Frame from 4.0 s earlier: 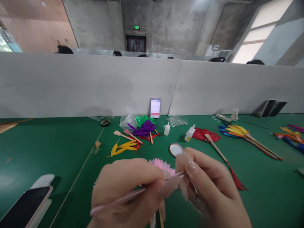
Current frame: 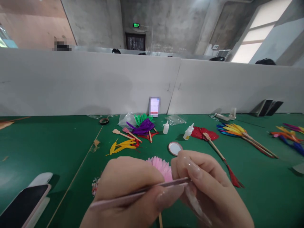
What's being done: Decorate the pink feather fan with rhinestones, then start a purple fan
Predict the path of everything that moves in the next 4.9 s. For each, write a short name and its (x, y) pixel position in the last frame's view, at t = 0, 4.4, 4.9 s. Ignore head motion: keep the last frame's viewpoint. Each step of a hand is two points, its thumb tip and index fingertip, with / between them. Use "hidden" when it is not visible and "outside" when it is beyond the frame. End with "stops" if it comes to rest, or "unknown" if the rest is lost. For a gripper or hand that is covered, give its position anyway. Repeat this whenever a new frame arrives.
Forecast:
right hand: (189, 160)/(187, 190) (127, 221)/outside (109, 167)/(113, 185)

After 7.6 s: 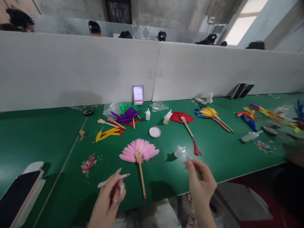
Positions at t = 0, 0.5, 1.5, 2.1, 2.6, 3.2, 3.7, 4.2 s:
pink tweezers: (114, 180) (87, 180) (92, 180) (122, 179) (118, 184) (114, 194) (112, 196) (111, 199)
glue bottle with yellow label: (180, 152) (180, 151) (188, 173) (161, 152) (154, 159) (160, 140) (157, 141) (155, 145)
small rhinestone: hidden hidden hidden hidden hidden (131, 185) (128, 187) (128, 191)
left hand: (121, 176)/(116, 185) (95, 172)/(90, 190) (98, 170)/(92, 188) (123, 172)/(120, 189) (118, 178)/(115, 202) (116, 182)/outside (115, 180)/outside (114, 185)/outside
right hand: (186, 161)/(188, 159) (175, 152)/(177, 147) (182, 227)/(179, 153) (162, 176)/(142, 147) (162, 167)/(133, 155) (174, 130)/(158, 124) (169, 130)/(158, 126) (166, 133)/(151, 129)

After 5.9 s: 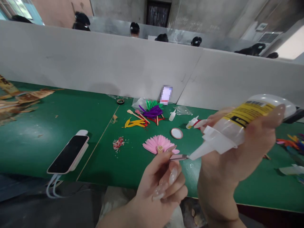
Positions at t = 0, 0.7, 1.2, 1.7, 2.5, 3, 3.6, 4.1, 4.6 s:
glue bottle with yellow label: (245, 120) (250, 121) (256, 121) (249, 122) (248, 126) (249, 126) (250, 127) (249, 127) (255, 125)
small rhinestone: (186, 157) (185, 157) (182, 156) (179, 153) (184, 156) (187, 157) (186, 159) (188, 161) (188, 161)
left hand: (172, 153)/(171, 178) (170, 152)/(164, 180) (168, 152)/(167, 176) (169, 150)/(165, 176) (170, 151)/(162, 181) (170, 153)/(170, 178) (170, 153)/(166, 183) (171, 156)/(165, 187) (170, 156)/(171, 181)
right hand: (247, 115)/(233, 125) (256, 105)/(215, 126) (284, 125)/(221, 104) (247, 131)/(239, 114) (283, 131)/(239, 115) (273, 126)/(241, 114) (282, 127)/(240, 115) (256, 121)/(241, 112) (255, 114)/(247, 108)

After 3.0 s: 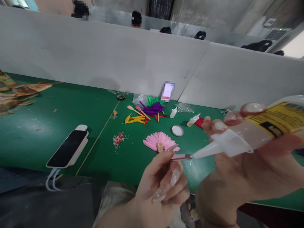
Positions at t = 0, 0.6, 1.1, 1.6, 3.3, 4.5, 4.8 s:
pink tweezers: (172, 158) (171, 159) (173, 161) (173, 161) (174, 163) (191, 118) (205, 114)
glue bottle with yellow label: (268, 125) (270, 126) (267, 126) (278, 124) hidden (209, 166) (205, 161)
small rhinestone: (190, 156) (190, 158) (192, 160) (192, 160) (193, 161) (210, 132) (225, 128)
left hand: (172, 151)/(173, 177) (173, 152)/(168, 182) (174, 155)/(167, 186) (173, 154)/(173, 180) (175, 157)/(171, 189) (196, 118)/(195, 134) (209, 113)/(210, 130)

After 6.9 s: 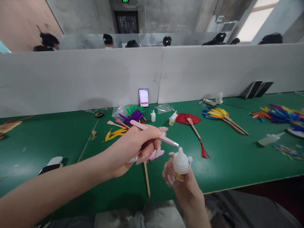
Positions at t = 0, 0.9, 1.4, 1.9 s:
pink tweezers: (154, 133) (151, 136) (152, 132) (141, 123)
glue bottle with yellow label: (181, 167) (182, 168) (197, 158) (205, 160)
small rhinestone: (178, 145) (175, 149) (178, 145) (167, 132)
left hand: (163, 129)/(153, 155) (161, 132)/(152, 160) (162, 127)/(153, 156) (146, 117)/(142, 142)
right hand: (188, 173)/(173, 160) (187, 176)/(173, 159) (199, 162)/(193, 153) (194, 158)/(204, 156)

